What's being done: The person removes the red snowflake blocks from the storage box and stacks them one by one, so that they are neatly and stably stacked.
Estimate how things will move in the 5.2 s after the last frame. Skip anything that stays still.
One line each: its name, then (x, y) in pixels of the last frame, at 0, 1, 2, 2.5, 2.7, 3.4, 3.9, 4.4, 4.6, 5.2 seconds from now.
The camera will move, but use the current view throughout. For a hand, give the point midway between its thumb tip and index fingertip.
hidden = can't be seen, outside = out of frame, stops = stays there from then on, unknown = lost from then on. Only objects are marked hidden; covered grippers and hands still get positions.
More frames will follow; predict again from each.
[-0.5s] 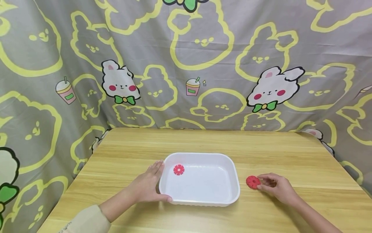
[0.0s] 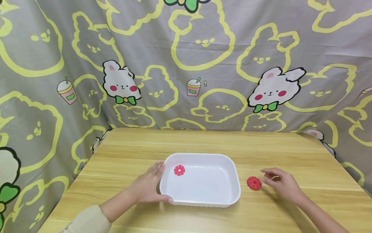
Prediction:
red snowflake block: (180, 170) (180, 170) (180, 170) (180, 170) (180, 170) (179, 171) (181, 174) (186, 178) (191, 180) (204, 179)
right hand: (263, 177) (239, 163) (197, 165) (184, 170) (182, 171) (181, 174) (183, 176) (189, 180) (193, 182) (207, 181)

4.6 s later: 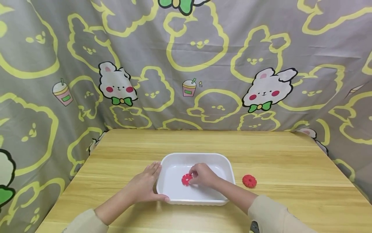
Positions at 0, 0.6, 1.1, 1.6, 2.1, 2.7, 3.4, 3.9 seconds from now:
red snowflake block: (187, 179) (200, 178) (216, 173) (243, 171) (251, 180) (250, 180) (250, 180) hidden
right hand: (189, 181) (203, 180) (219, 176) (246, 175) (257, 183) stops

